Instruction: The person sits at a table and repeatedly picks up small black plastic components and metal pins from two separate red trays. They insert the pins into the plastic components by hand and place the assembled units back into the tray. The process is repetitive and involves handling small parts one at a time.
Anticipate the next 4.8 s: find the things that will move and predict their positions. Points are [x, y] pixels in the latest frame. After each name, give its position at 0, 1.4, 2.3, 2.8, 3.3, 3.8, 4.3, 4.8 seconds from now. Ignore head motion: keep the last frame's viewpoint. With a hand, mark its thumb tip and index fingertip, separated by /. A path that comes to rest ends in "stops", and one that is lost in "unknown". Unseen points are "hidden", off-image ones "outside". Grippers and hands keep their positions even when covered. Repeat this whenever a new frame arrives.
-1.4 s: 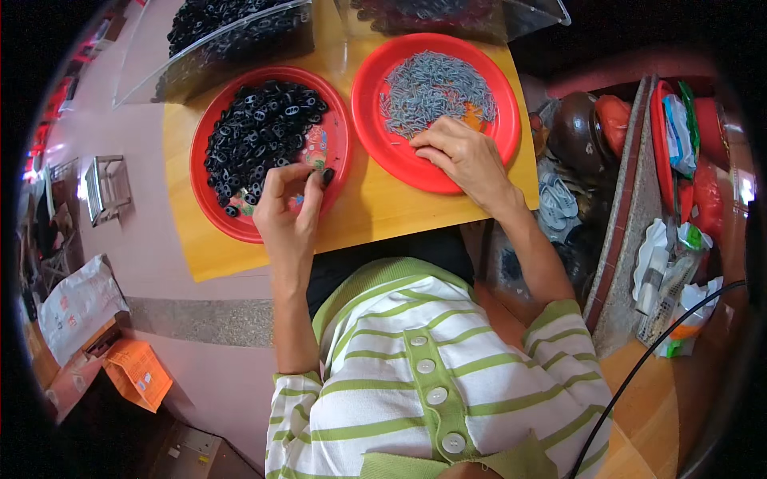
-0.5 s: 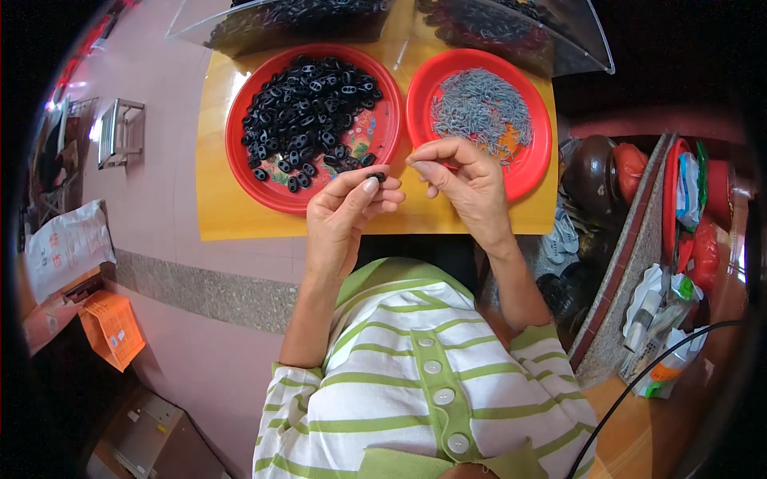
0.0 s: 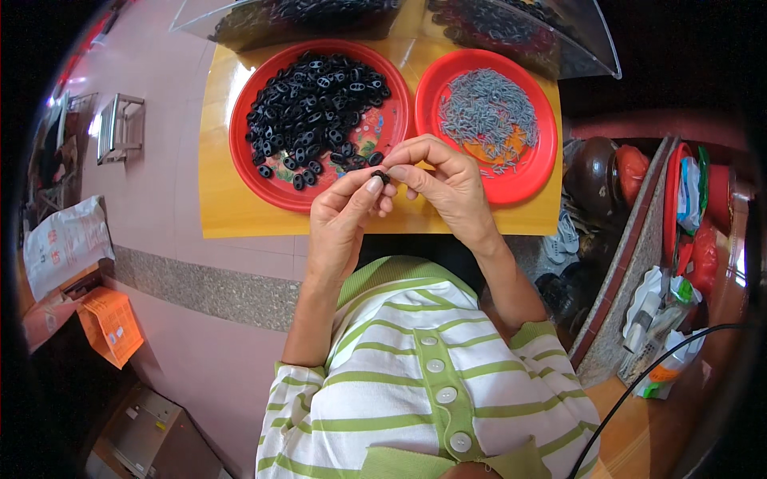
black oval plastic piece: [380, 176] [391, 171] [370, 175] [361, 183] [329, 195] [321, 191] [350, 174] [369, 179]
small bent metal pin: [385, 168] [393, 168] [374, 174] [366, 183] hidden hidden hidden hidden
black oval plastic piece: hidden hidden hidden hidden [340, 155] [346, 169] [383, 174] [390, 172]
left hand: [371, 183]/[385, 169] [384, 175]/[397, 171] [365, 182]/[371, 176] [357, 190]/[361, 184] [325, 202]/[327, 194] [320, 196]/[318, 184] [347, 181]/[349, 177] [365, 183]/[367, 181]
right hand: [400, 170]/[391, 164] [406, 171]/[398, 163] [388, 176]/[385, 173] [375, 183]/[375, 183] [346, 160]/[351, 146] [354, 174]/[360, 162] [395, 178]/[383, 162] [404, 177]/[396, 161]

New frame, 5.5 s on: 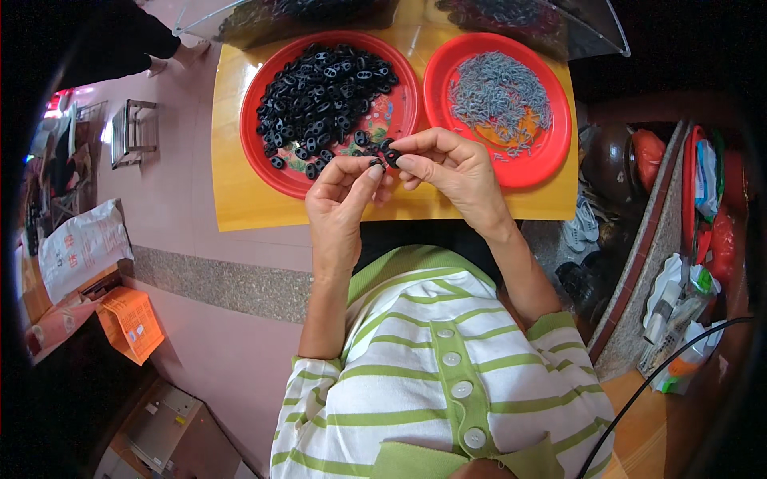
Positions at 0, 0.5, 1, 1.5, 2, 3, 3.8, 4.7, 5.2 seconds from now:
black oval plastic piece: [376, 163] [382, 161] [380, 151] [408, 154] [420, 164] hidden hidden hidden hidden
black oval plastic piece: [392, 158] [387, 156] [382, 149] [411, 153] [421, 162] hidden hidden hidden hidden
black oval plastic piece: hidden hidden hidden hidden hidden [368, 155] [387, 168] stops
small bent metal pin: hidden hidden hidden hidden hidden hidden [471, 132] [393, 162] [391, 162]
left hand: [374, 169]/[376, 165] [378, 170]/[382, 164] [359, 153]/[370, 156] [398, 162]/[401, 141] [413, 170]/[414, 156] [362, 163]/[357, 153] [378, 173]/[386, 163] stops
right hand: [408, 160]/[397, 147] [401, 160]/[391, 149] [385, 171]/[387, 140] [412, 168]/[409, 144] [425, 174]/[418, 158] [469, 137]/[471, 131] [476, 140]/[477, 133] [406, 163]/[400, 155] [405, 160]/[399, 153]

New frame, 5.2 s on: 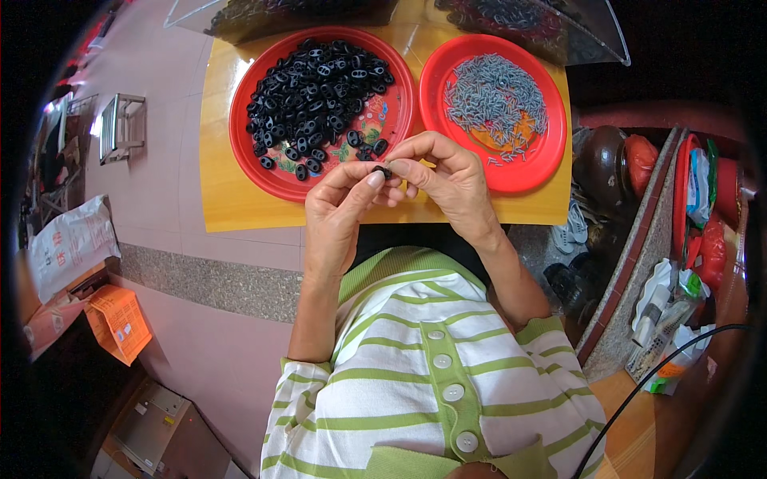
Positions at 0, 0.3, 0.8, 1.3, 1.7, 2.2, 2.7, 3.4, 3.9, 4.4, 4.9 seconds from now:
black oval plastic piece: [382, 172] [384, 172] [381, 179] [367, 185] [355, 191] [354, 191] [355, 190] [357, 191] [351, 186] [360, 149] [367, 151]
small bent metal pin: [386, 165] [387, 167] [386, 179] [373, 182] [361, 188] [361, 187] [361, 187] hidden hidden hidden hidden
black oval plastic piece: hidden hidden hidden hidden hidden hidden hidden [338, 123] [356, 127] [378, 132] [377, 139]
left hand: [374, 176]/[384, 169] [375, 176]/[385, 169] [378, 182]/[387, 179] [362, 189]/[370, 186] [350, 195]/[358, 190] [350, 194]/[358, 189] [349, 194]/[359, 189] [350, 192]/[358, 189] [345, 188]/[353, 183] [358, 153]/[365, 151] [364, 156]/[368, 153]
right hand: [400, 164]/[394, 156] [402, 166]/[396, 160] [396, 176]/[391, 176] [385, 147]/[382, 138] [344, 142]/[342, 131] [347, 157]/[343, 143] [346, 160]/[353, 148] [340, 130]/[343, 117] [343, 124]/[347, 117] [391, 130]/[376, 122] [393, 141]/[379, 130]

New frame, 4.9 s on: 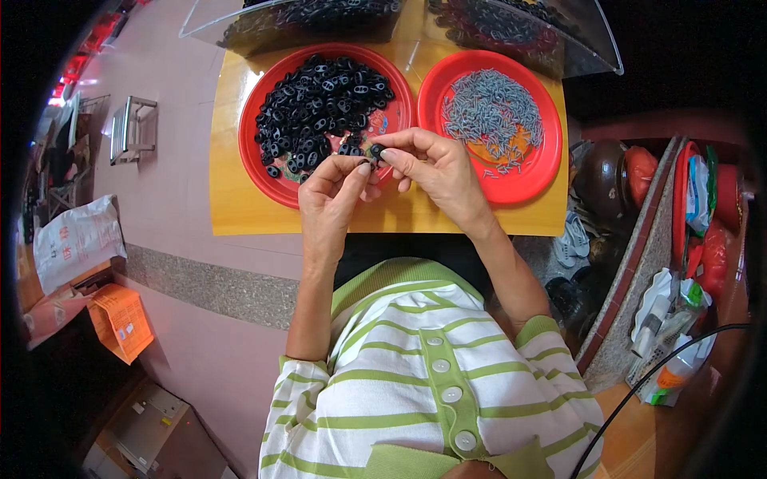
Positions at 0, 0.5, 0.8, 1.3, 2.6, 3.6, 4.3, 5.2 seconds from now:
black oval plastic piece: [367, 163] [370, 164] [370, 164] [372, 163] [380, 154] [389, 162] [391, 193] hidden
black oval plastic piece: [376, 151] [375, 153] [374, 155] [373, 158] [384, 150] [391, 160] [392, 192] hidden
left hand: [364, 168]/[368, 164] [366, 168]/[370, 163] [367, 169]/[371, 162] [367, 168]/[374, 159] [373, 161]/[382, 152] [378, 164]/[382, 144] [379, 195]/[382, 181] [347, 173]/[339, 165]
right hand: [391, 153]/[378, 143] [391, 158]/[381, 146] [388, 160]/[381, 147] [386, 162]/[378, 152] [396, 153]/[390, 146] [391, 178]/[396, 156] [393, 203]/[393, 193] [515, 112]/[516, 107]

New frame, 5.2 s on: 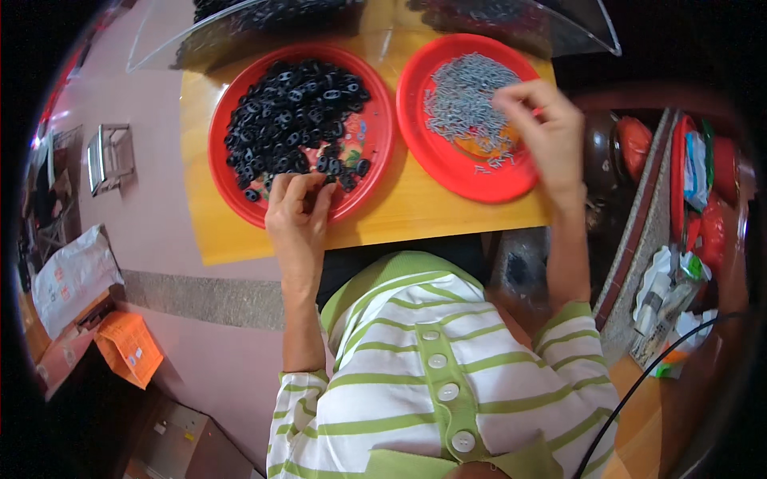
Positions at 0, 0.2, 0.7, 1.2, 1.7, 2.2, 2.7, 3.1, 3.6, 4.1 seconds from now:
black oval plastic piece: hidden [332, 177] [405, 208] [422, 217] [414, 206] [393, 181] [380, 184] [376, 181] [374, 181] [370, 178]
small bent metal pin: [482, 169] [482, 168] hidden hidden hidden [396, 190] [391, 181] [385, 185] [381, 183] [377, 184]
left hand: [329, 186]/[320, 178] [331, 182]/[323, 179] [394, 211]/[391, 208] [411, 216]/[408, 211] [411, 211]/[413, 198] [382, 190]/[390, 186] [369, 189]/[379, 181] [367, 186]/[377, 180] stops
right hand: [506, 103]/[507, 97] [493, 167]/[495, 160] [487, 174]/[491, 172] [485, 156]/[485, 149] [487, 147]/[485, 143] [412, 183]/[410, 178] [407, 179]/[399, 169] [400, 180]/[393, 172] [397, 180]/[392, 174] [393, 183]/[387, 175]

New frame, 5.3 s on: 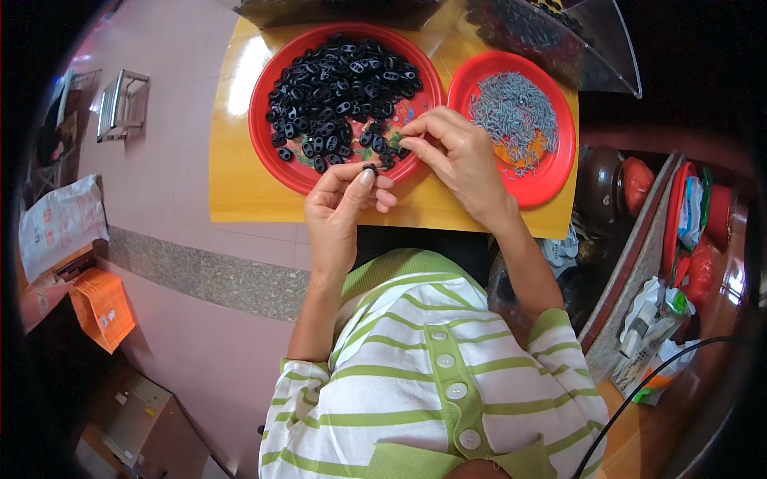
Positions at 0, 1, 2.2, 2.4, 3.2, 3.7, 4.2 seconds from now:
black oval plastic piece: [369, 169] [352, 171] [395, 151] [399, 149] [396, 150] [403, 150] [410, 149]
black oval plastic piece: hidden [366, 139] [419, 145] [426, 139] [415, 143] stops
left hand: [365, 174]/[373, 168] [349, 177]/[355, 169] [389, 157]/[395, 148] [393, 159]/[397, 148] [393, 158]/[394, 150] [398, 157]/[399, 148] [406, 156]/[411, 151]
right hand: [408, 146]/[411, 138] [370, 140]/[372, 129] [431, 152]/[428, 137] [437, 148]/[429, 129] [429, 153]/[421, 136] [428, 154]/[423, 142] [432, 150]/[427, 140]

